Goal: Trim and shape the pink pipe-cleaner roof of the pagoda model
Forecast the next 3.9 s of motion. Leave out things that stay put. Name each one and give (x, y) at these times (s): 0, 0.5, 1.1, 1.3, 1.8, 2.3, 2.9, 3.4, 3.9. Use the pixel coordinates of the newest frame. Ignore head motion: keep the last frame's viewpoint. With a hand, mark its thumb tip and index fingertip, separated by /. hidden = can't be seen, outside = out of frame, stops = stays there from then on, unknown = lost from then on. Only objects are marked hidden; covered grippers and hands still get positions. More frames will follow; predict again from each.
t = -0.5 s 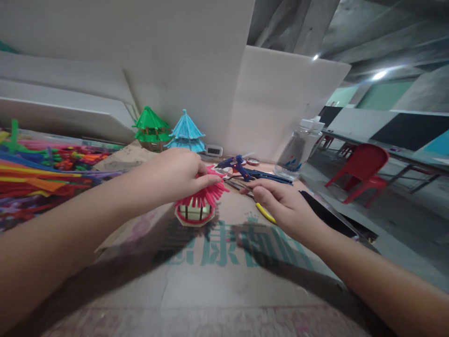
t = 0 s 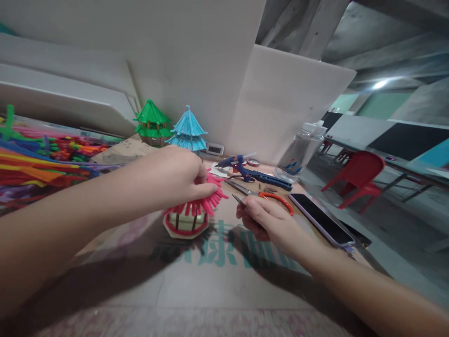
pink pipe-cleaner pagoda model: (193, 205) (202, 209) (208, 206) (210, 205) stops
small metal snips: (240, 201) (228, 221) stops
right hand: (244, 194)/(238, 219) (228, 215)/(234, 238) (226, 209)/(231, 232) (227, 210)/(232, 233) (225, 211)/(231, 233) (227, 214)/(233, 233) (227, 214)/(230, 234) stops

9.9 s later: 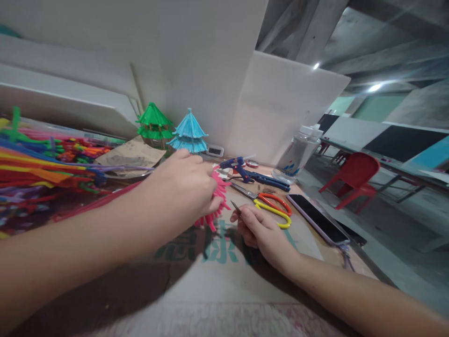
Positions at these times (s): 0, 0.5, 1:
pink pipe-cleaner pagoda model: (211, 203) (201, 195) hidden
small metal snips: (236, 208) (240, 198) (243, 199)
left hand: (216, 194)/(198, 202) (188, 164)/(184, 174) unknown
right hand: (240, 204)/(232, 222) (244, 195)/(235, 211) (244, 193)/(236, 210)

